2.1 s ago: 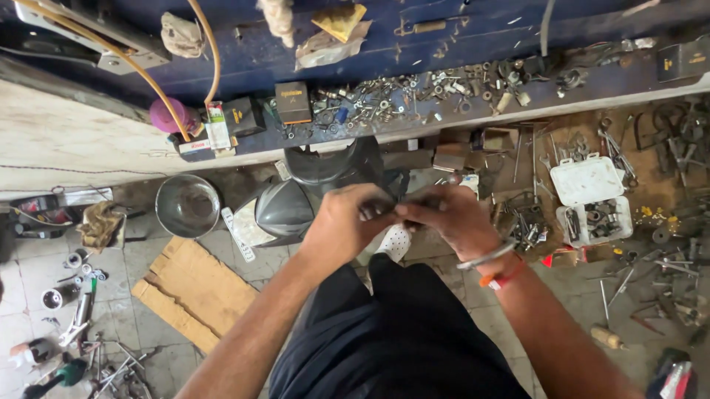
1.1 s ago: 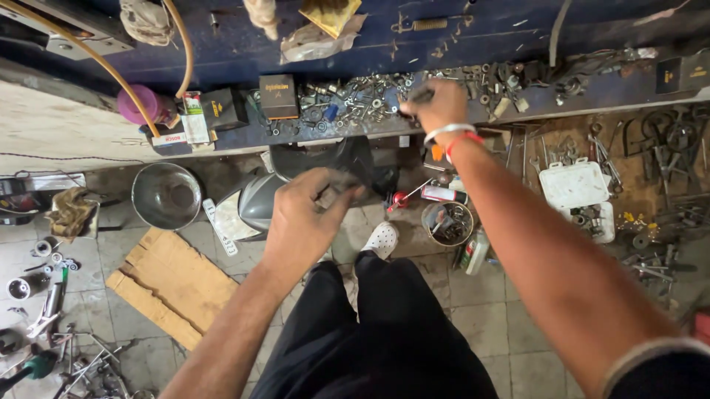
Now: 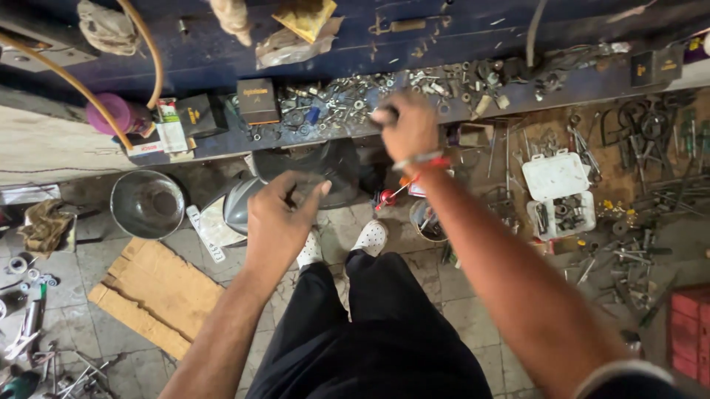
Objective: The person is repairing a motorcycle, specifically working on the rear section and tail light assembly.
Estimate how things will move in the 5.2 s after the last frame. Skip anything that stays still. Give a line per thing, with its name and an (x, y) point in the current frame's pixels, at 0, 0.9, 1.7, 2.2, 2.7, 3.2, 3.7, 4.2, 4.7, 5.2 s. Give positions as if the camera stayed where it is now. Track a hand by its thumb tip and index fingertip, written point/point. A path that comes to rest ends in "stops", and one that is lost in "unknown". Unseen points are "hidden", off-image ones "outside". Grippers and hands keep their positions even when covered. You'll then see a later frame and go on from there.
small black box with orange edge: (257, 101) (257, 101) (287, 111) (303, 142) (270, 160) (174, 112) stops
dark metal bolt: hidden hidden hidden hidden hidden hidden hidden hidden (278, 211) (260, 227)
handful of small nuts and bolts: (297, 196) (248, 216) hidden hidden hidden hidden (160, 223) (165, 226) hidden hidden
left hand: (325, 187)/(318, 181) (280, 197)/(281, 203) (225, 210)/(229, 218) (232, 204)/(235, 215) (226, 200)/(230, 205) (171, 200)/(171, 213) (177, 202)/(179, 211) (187, 204)/(189, 214) (229, 184)/(229, 189) (242, 169)/(244, 173)
right hand: (382, 114)/(380, 107) (291, 196)/(294, 184) (273, 114)/(293, 110) (292, 145)/(309, 147) (255, 166)/(277, 160) (156, 140)/(195, 110) (262, 117)/(264, 110) (263, 113)/(267, 104) (276, 219)/(287, 209) (270, 238)/(314, 217)

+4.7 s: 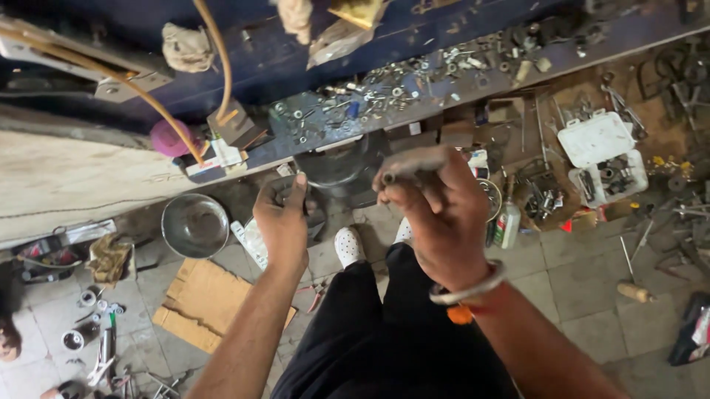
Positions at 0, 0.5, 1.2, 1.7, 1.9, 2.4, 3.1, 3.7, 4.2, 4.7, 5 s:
dark metal bolt: (390, 178) (399, 184) (436, 189) (519, 206) (496, 201) (513, 221) (451, 213) hidden hidden (600, 364) outside
handful of small nuts and bolts: hidden hidden hidden (363, 161) (430, 206) hidden hidden hidden hidden hidden hidden
left hand: (303, 177)/(303, 183) (316, 160)/(315, 166) (305, 125)/(310, 128) (370, 128)/(366, 124) (434, 169)/(438, 161) (494, 218)/(478, 214) (446, 221)/(444, 224) (443, 235)/(431, 234) (465, 244)/(451, 231) (579, 365)/(590, 353) outside
right hand: (391, 185)/(398, 175) (405, 196)/(456, 164) (445, 198)/(494, 174) (523, 220)/(548, 197) (510, 216)/(542, 206) (518, 232)/(554, 235) (466, 204)/(470, 191) (446, 82)/(458, 79) (490, 106)/(494, 102) (615, 383)/(632, 373) outside

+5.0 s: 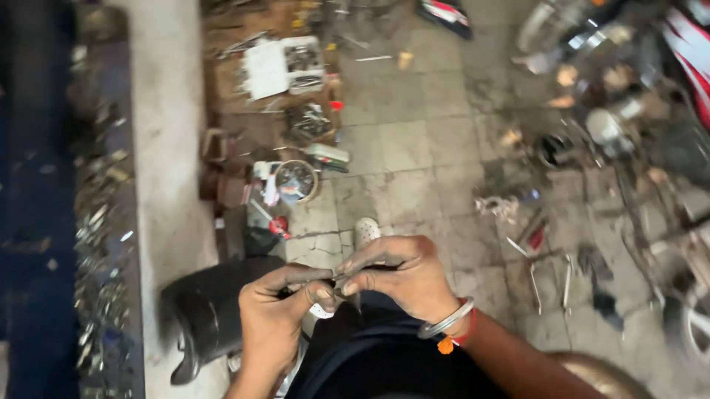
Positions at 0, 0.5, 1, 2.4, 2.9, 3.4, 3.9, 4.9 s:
T-handle socket wrench: (524, 235) (524, 235) (524, 235) (519, 231) (520, 266) (613, 244) outside outside
dark metal bolt: (337, 278) (516, 265) outside hidden hidden outside outside hidden
left hand: (326, 285)/(328, 275) (506, 270)/(507, 261) (690, 261)/(696, 253) (546, 200)/(545, 207) (566, 177)/(560, 185) outside outside outside
right hand: (352, 286)/(354, 269) (532, 251)/(543, 268) outside (514, 235)/(519, 240) (521, 280)/(525, 266) unknown

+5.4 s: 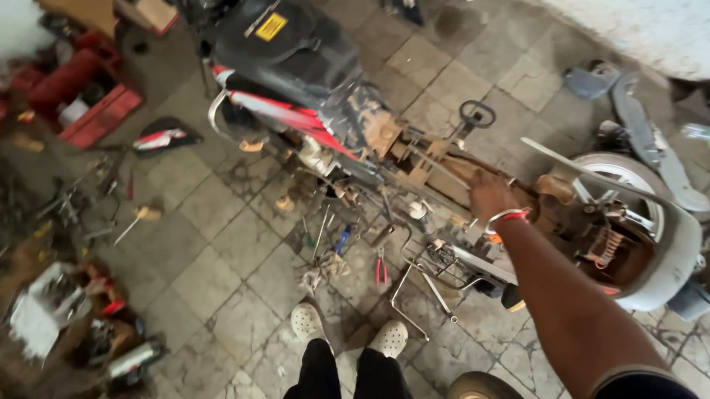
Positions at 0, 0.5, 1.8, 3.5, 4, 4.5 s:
T-handle socket wrench: (453, 174) (438, 172) hidden hidden hidden hidden

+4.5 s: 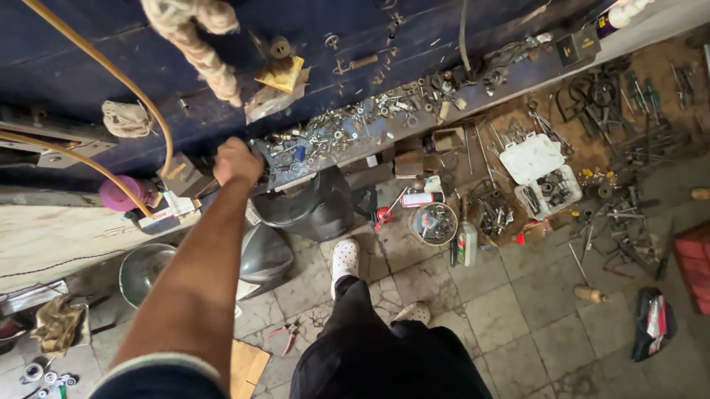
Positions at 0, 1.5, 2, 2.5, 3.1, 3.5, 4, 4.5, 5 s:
handful of small nuts and bolts: hidden (471, 331) (358, 277) hidden hidden hidden (389, 268) (404, 246) (400, 239)
left hand: (259, 152)/(242, 150) (473, 347)/(476, 331) (377, 276)/(382, 269) (291, 309)/(286, 307) (287, 280)/(282, 285) (300, 274)/(305, 275) (391, 270)/(392, 274) (400, 247)/(409, 230) (395, 240)/(402, 233)

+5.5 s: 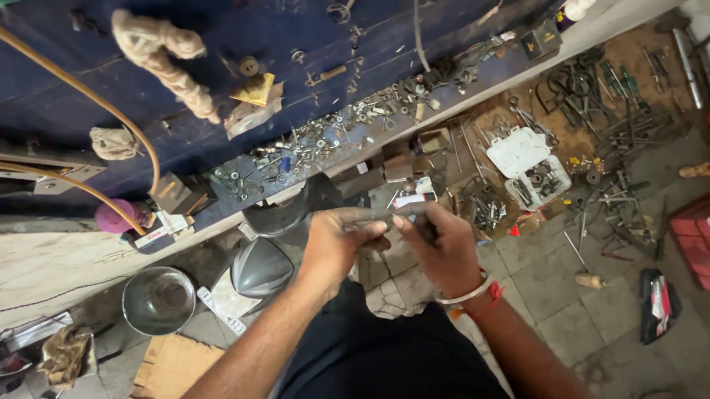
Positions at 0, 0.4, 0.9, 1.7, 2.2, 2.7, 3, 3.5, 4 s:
handful of small nuts and bolts: (386, 224) (395, 228) (407, 228) (394, 230) (386, 221) (379, 212) hidden hidden hidden
left hand: (383, 226)/(389, 218) (393, 223)/(398, 212) (407, 230)/(414, 213) (397, 235)/(399, 234) (372, 217)/(370, 221) (369, 201)/(377, 209) (332, 218)/(339, 225) (307, 236)/(309, 239) (326, 217)/(327, 223)
right hand: (400, 221)/(410, 221) (404, 233)/(413, 214) (405, 245)/(420, 217) (395, 244)/(413, 210) (385, 233)/(397, 196) (375, 216)/(384, 182) (376, 166)/(376, 164) (389, 115)/(403, 116) (389, 111)/(401, 110)

